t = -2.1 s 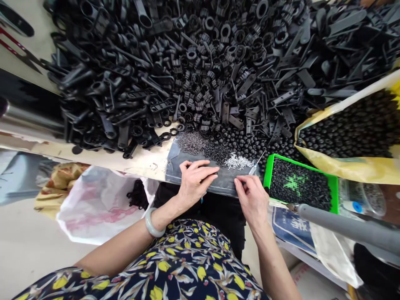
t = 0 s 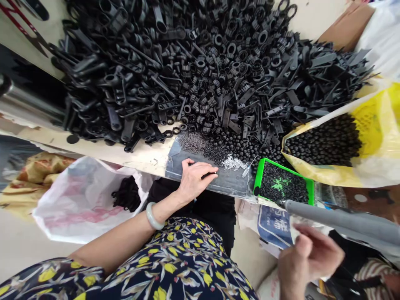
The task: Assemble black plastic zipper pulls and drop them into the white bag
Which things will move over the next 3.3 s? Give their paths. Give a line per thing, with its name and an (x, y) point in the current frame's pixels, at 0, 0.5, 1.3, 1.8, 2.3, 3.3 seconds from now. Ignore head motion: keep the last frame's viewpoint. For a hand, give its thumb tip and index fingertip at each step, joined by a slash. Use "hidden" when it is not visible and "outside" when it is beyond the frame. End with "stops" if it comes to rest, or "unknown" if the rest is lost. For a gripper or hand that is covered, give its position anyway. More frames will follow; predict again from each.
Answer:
gray electric screwdriver: (356, 225) (307, 187) (265, 169) (255, 168) (246, 168) (334, 225)
left hand: (216, 173)/(217, 172) (215, 174)/(218, 171) (216, 173)/(217, 172) (215, 173)/(216, 172) (216, 173)/(215, 172) (188, 158)/(187, 158)
right hand: (290, 223)/(301, 216) (269, 170)/(275, 160) (235, 161)/(240, 155) unknown

